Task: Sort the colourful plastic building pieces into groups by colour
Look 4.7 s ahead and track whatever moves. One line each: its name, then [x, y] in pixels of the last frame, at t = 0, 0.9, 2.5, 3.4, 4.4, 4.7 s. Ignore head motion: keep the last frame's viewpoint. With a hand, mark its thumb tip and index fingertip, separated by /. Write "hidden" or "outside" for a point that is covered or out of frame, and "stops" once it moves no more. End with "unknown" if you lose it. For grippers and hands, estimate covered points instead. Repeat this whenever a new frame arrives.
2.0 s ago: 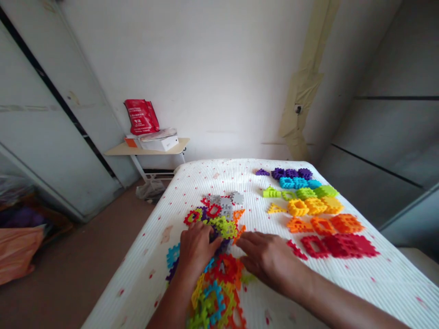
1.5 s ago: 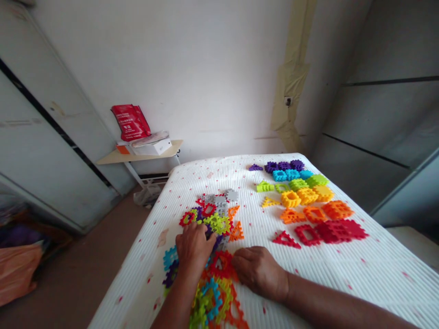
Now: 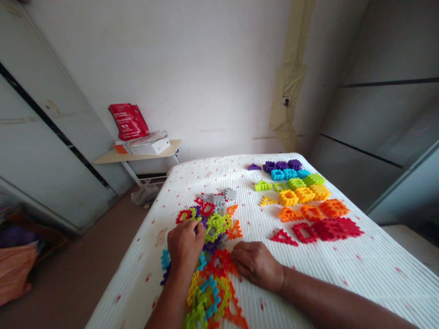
purple square building piece: hidden hidden hidden [200, 210] [200, 226] [201, 222]
left hand: [199, 224]/[200, 226] [207, 222]/[204, 214] [207, 222]/[204, 222] [202, 220]/[200, 221] [203, 232]/[201, 228] [202, 230]/[203, 230]
right hand: [236, 261]/[235, 266] [238, 245]/[232, 234] [287, 167]/[280, 160] unknown

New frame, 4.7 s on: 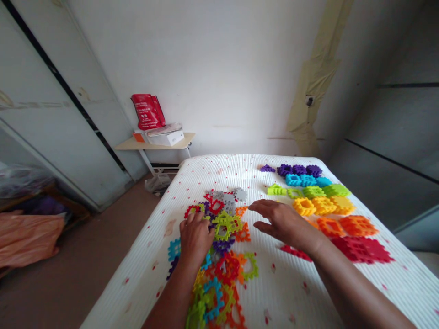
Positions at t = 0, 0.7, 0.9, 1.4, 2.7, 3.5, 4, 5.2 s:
purple square building piece: [209, 219] [206, 210] [211, 211] [225, 217] hidden hidden hidden hidden
purple square building piece: hidden hidden hidden [205, 206] [205, 206] [205, 206] [207, 204] [228, 224]
left hand: [210, 227]/[211, 227] [202, 219]/[203, 218] [206, 217]/[205, 215] [220, 224]/[220, 222] [214, 220]/[213, 221] [197, 212]/[200, 210] [213, 212]/[212, 203] [226, 231]/[218, 199]
right hand: [257, 223]/[247, 211] [254, 225]/[245, 214] [252, 225]/[243, 215] [232, 233]/[229, 209] [300, 171]/[298, 165] [296, 158]/[292, 149] [317, 210]/[303, 189] [232, 238]/[223, 211]

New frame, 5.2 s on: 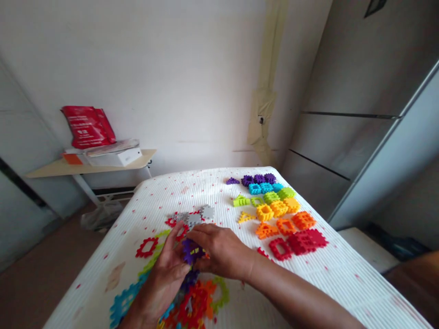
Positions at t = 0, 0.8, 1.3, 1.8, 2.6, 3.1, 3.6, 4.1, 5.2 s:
purple square building piece: [191, 251] [262, 173] [258, 177] hidden hidden hidden hidden hidden hidden
purple triangle building piece: [190, 279] [190, 279] [190, 279] [190, 279] [188, 286] [187, 246] [188, 251] [225, 179] [230, 180]
left hand: [188, 261]/[180, 223] [169, 242]/[165, 233] unknown
right hand: [197, 266]/[185, 238] [264, 177]/[261, 170] [258, 177]/[258, 174] [251, 168]/[252, 167] [260, 199]/[253, 181] [237, 212]/[229, 200] [189, 255]/[184, 248] [225, 184]/[223, 175] [232, 182]/[233, 178]

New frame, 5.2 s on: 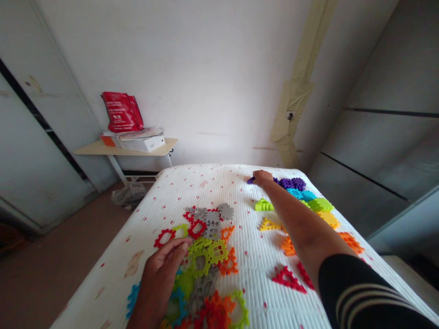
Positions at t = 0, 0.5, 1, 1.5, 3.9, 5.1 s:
purple square window piece: outside outside outside [160, 315] [286, 181] hidden
left hand: [188, 245]/[189, 242] [136, 289]/[143, 282] outside [157, 322]/[162, 316] unknown
right hand: [253, 182]/[255, 178] [255, 175]/[256, 160] [315, 273]/[302, 245] [282, 289]/[266, 277] [286, 181]/[287, 177] outside

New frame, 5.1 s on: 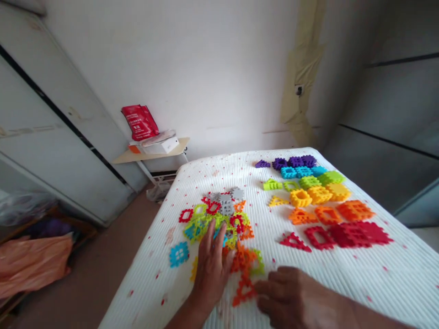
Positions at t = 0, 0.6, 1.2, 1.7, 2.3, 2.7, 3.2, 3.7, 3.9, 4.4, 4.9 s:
pile of mixed-colour building pieces: [219, 238] [218, 235] [216, 233] [218, 239] [218, 238] [217, 244] [219, 249] stops
left hand: [227, 249]/[224, 226] [183, 214]/[184, 209] [189, 220]/[190, 217] [193, 223]/[196, 220] [182, 222]/[182, 218] [184, 222]/[184, 219] [178, 223]/[179, 219] [194, 227]/[197, 224] [195, 227]/[197, 222] [212, 235]/[215, 221] [204, 232]/[209, 217]
right hand: [266, 311]/[263, 315] [244, 285]/[240, 280] [243, 256]/[239, 255] [241, 260]/[232, 251] [242, 254]/[240, 229] [241, 279]/[232, 247] [252, 245]/[247, 237] [244, 263]/[235, 244] [243, 266]/[234, 251] [242, 269]/[236, 258] [241, 269]/[236, 259]

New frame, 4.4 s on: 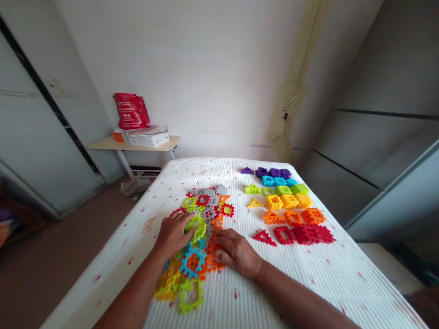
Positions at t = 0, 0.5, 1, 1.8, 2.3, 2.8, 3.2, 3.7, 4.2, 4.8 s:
lime green square building piece: [195, 227] [191, 224] [190, 221] [190, 215] [197, 216] [196, 216] [196, 216] [200, 224] [201, 227] hidden
left hand: [192, 228]/[197, 215] [186, 223]/[192, 210] [187, 220]/[190, 215] [185, 213]/[188, 215] [194, 219]/[196, 223] [189, 213]/[194, 213] [188, 213]/[195, 212] [201, 221]/[203, 223] [198, 220]/[200, 223] [190, 215]/[189, 219]
right hand: [217, 255]/[213, 247] [216, 255]/[213, 248] [218, 254]/[213, 247] [218, 254]/[212, 247] [209, 271]/[204, 249] [210, 270]/[204, 251] [209, 271]/[204, 250] [207, 244]/[206, 218] [204, 233]/[204, 215] unknown

